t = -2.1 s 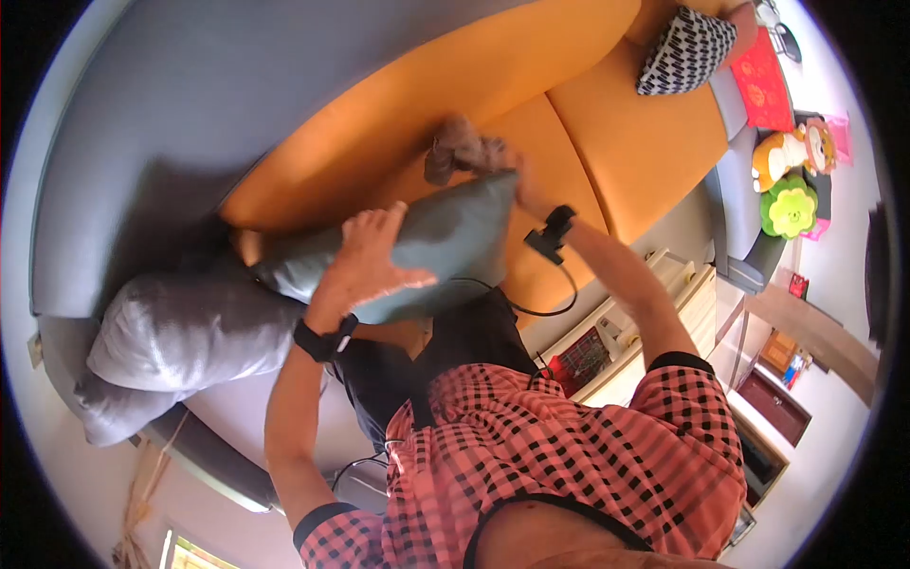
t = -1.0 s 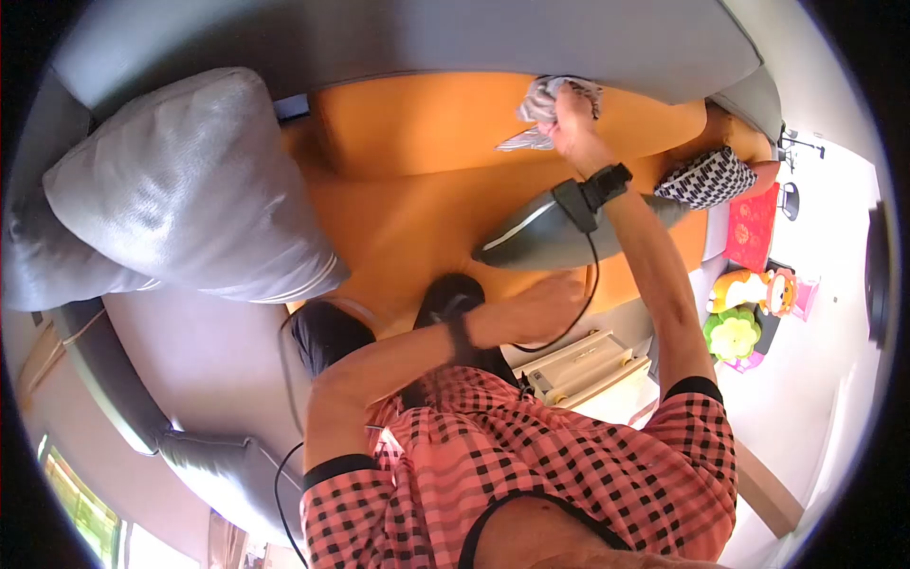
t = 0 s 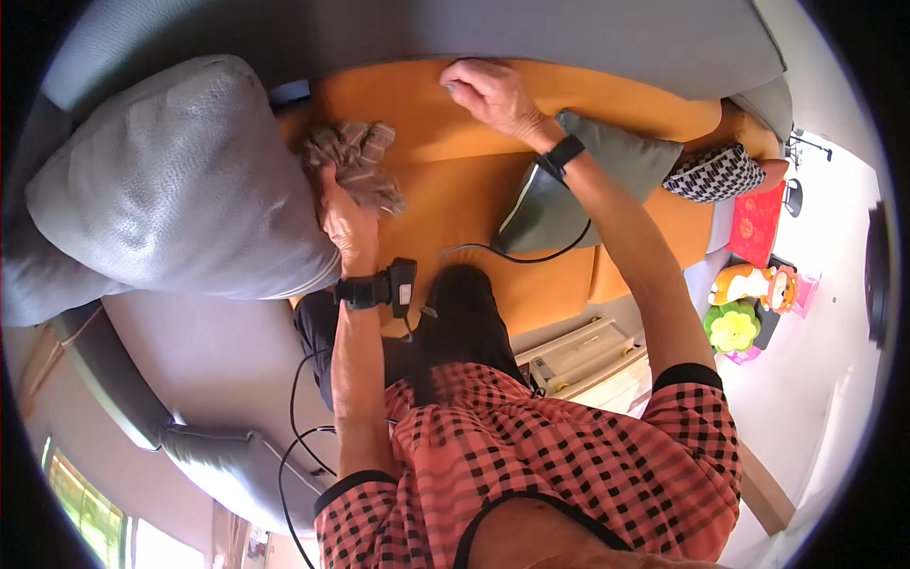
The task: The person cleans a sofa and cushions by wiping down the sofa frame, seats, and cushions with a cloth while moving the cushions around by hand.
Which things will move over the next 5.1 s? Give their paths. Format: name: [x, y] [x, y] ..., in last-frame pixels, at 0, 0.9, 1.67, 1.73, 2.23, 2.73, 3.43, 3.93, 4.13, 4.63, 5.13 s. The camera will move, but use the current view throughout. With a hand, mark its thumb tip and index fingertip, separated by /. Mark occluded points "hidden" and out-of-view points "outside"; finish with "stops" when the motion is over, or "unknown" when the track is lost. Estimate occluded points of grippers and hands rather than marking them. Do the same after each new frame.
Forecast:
striped brown cloth: [353, 159] [301, 163] [412, 169] [408, 162] [404, 72] hidden hidden [55, 129] [48, 141] [71, 113] hidden
left hand: [324, 163]/[317, 153] [328, 159]/[330, 154] [439, 165]/[436, 168] [427, 163]/[426, 165] [426, 89]/[415, 50] unknown
right hand: [445, 86]/[450, 79] [435, 80]/[440, 80] [432, 78]/[434, 75] [431, 78]/[433, 74] [444, 84]/[444, 73] [447, 86]/[448, 79] [443, 71]/[450, 84] [458, 68]/[465, 82] [479, 80]/[490, 89] [471, 84]/[481, 92] [451, 66]/[461, 81]

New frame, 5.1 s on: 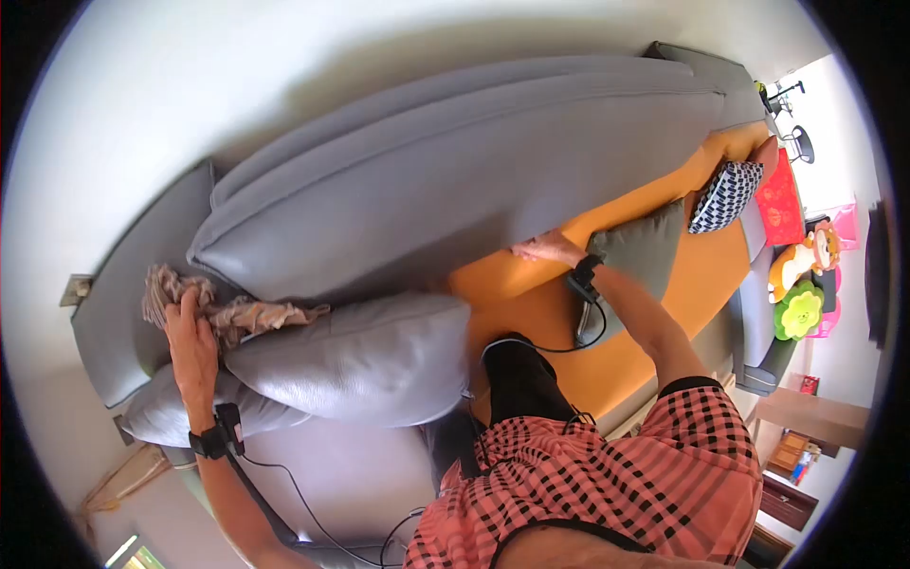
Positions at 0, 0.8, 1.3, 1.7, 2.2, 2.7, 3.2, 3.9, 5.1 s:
striped brown cloth: [223, 310] [215, 325] [237, 309] outside [573, 68] [254, 165] [279, 203] [596, 80] [166, 297]
left hand: [196, 322]/[191, 288] [199, 317]/[195, 302] [199, 305]/[195, 271] outside [547, 57]/[563, 62] [218, 190]/[236, 172] [243, 210]/[272, 177] [641, 158]/[648, 154] [148, 328]/[153, 321]
right hand: [511, 244]/[519, 251] [523, 269]/[513, 246] [546, 247]/[549, 254] [522, 249]/[519, 256] [524, 243]/[518, 229] [525, 246]/[534, 248] [528, 244]/[534, 246] [526, 245]/[526, 241] [351, 141]/[352, 138]

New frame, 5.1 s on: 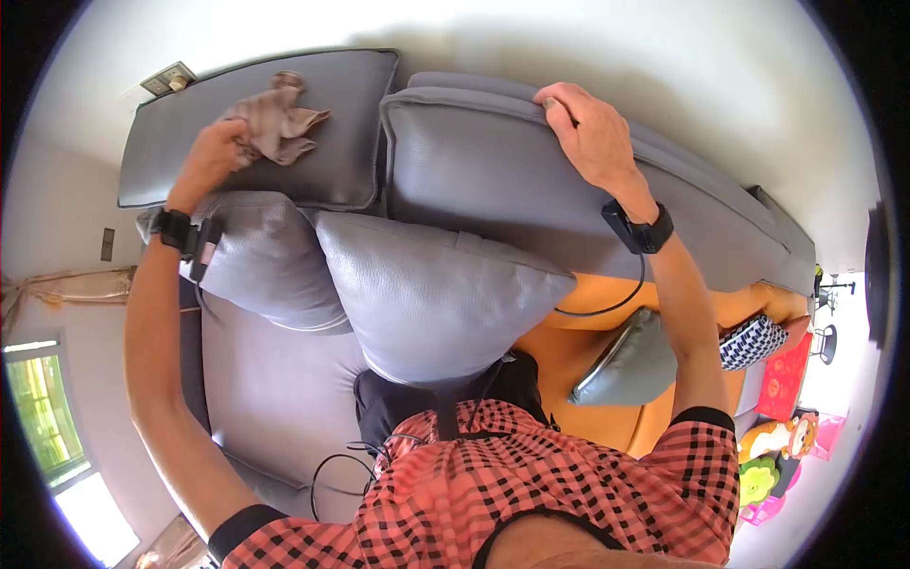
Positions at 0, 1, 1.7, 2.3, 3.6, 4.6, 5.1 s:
striped brown cloth: [273, 124] [346, 161] [369, 44] [336, 94] [252, 139] [331, 176] [272, 175]
left hand: [236, 138]/[244, 135] [334, 143]/[351, 134] [361, 61]/[372, 55] [339, 53]/[351, 58] [311, 171]/[299, 168] [341, 201]/[346, 181] [202, 183]/[201, 162]

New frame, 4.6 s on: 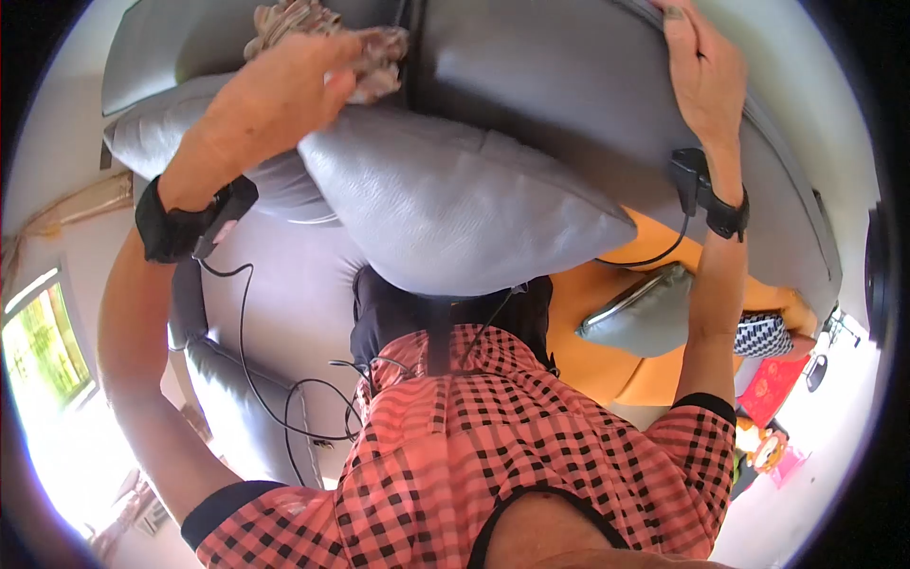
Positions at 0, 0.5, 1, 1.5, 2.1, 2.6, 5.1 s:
striped brown cloth: [327, 40] [245, 44] [245, 44] [245, 44] [245, 44] [245, 44] hidden
left hand: [337, 71]/[348, 46] [173, 71]/[174, 48] [216, 72]/[217, 54] [211, 85]/[219, 58] [216, 98]/[210, 61] [231, 70]/[217, 54] unknown
right hand: [678, 11]/[664, 1] [673, 5]/outside [680, 20]/[665, 1] [669, 25]/[658, 0] [676, 20]/outside [724, 21]/[696, 14] unknown

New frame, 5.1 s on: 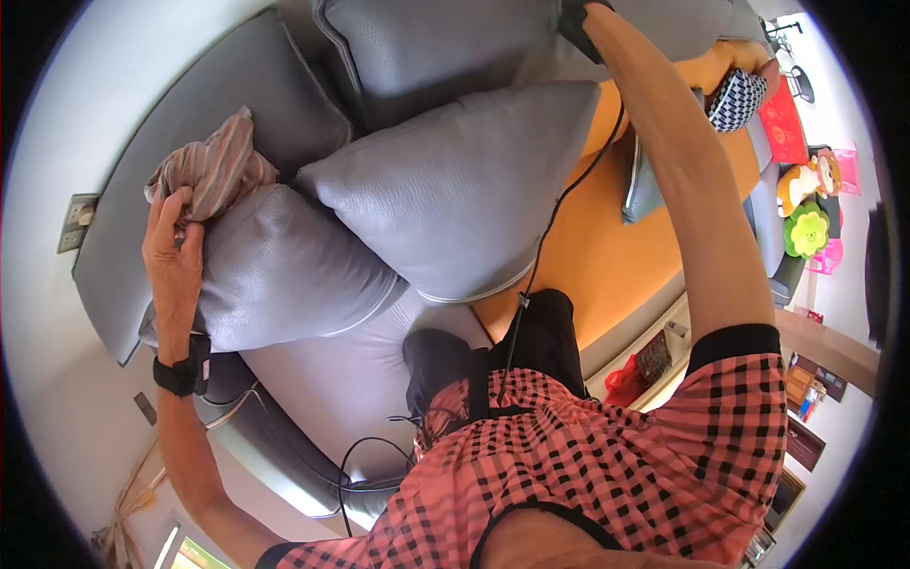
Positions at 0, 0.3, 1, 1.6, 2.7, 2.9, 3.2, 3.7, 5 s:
striped brown cloth: hidden [204, 197] [463, 138] [552, 114] [543, 252] [527, 300] [578, 141] [511, 291] [547, 272]
large gray leather cushion: [455, 192] [455, 192] [476, 210] [477, 191] [501, 169] [495, 170] [475, 183] [488, 187] [496, 176]

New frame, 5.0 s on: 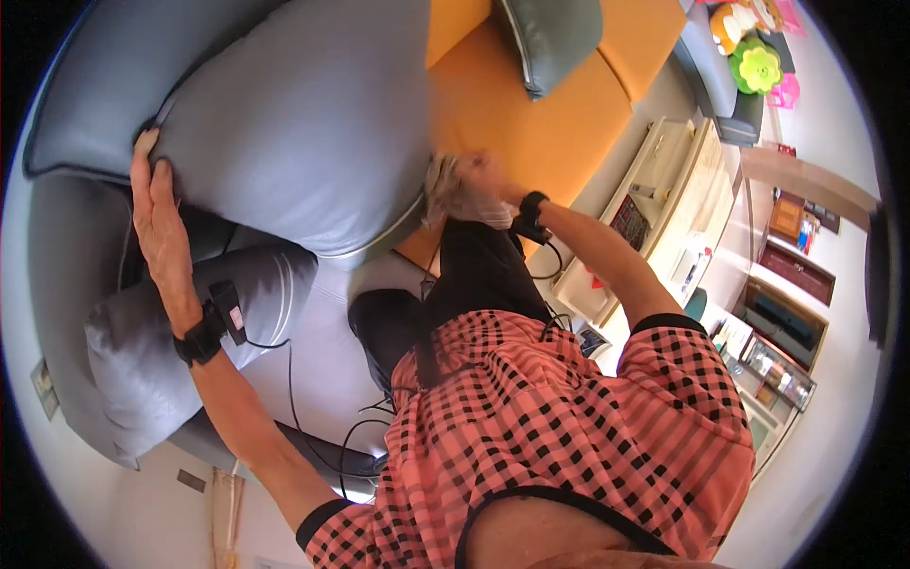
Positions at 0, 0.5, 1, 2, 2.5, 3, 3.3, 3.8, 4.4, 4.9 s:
striped brown cloth: [455, 192] [449, 142] [434, 141] [406, 140] [208, 244] [397, 118] [444, 152] [265, 294] [398, 155] [419, 124]
large gray leather cushion: [306, 128] [320, 135] [503, 156] [298, 264] [351, 262] [344, 280] [328, 276] [324, 228] [298, 278] [297, 246]
left hand: [158, 161]/[154, 131] [146, 169]/[147, 138] outside [201, 304]/[181, 267] [243, 344]/[199, 318] [284, 379]/[256, 377] [240, 347]/[224, 344] [207, 279]/[193, 268] [228, 353]/[208, 336] [331, 426]/[230, 348]
right hand: [460, 169]/[464, 159] [430, 108]/[417, 114] [559, 248]/[548, 229] [408, 161]/[405, 144] [277, 333]/[228, 292] [412, 115]/[422, 111] [444, 153]/[449, 144] [319, 374]/[285, 351] [415, 185]/[405, 162] [414, 121]/[416, 104]

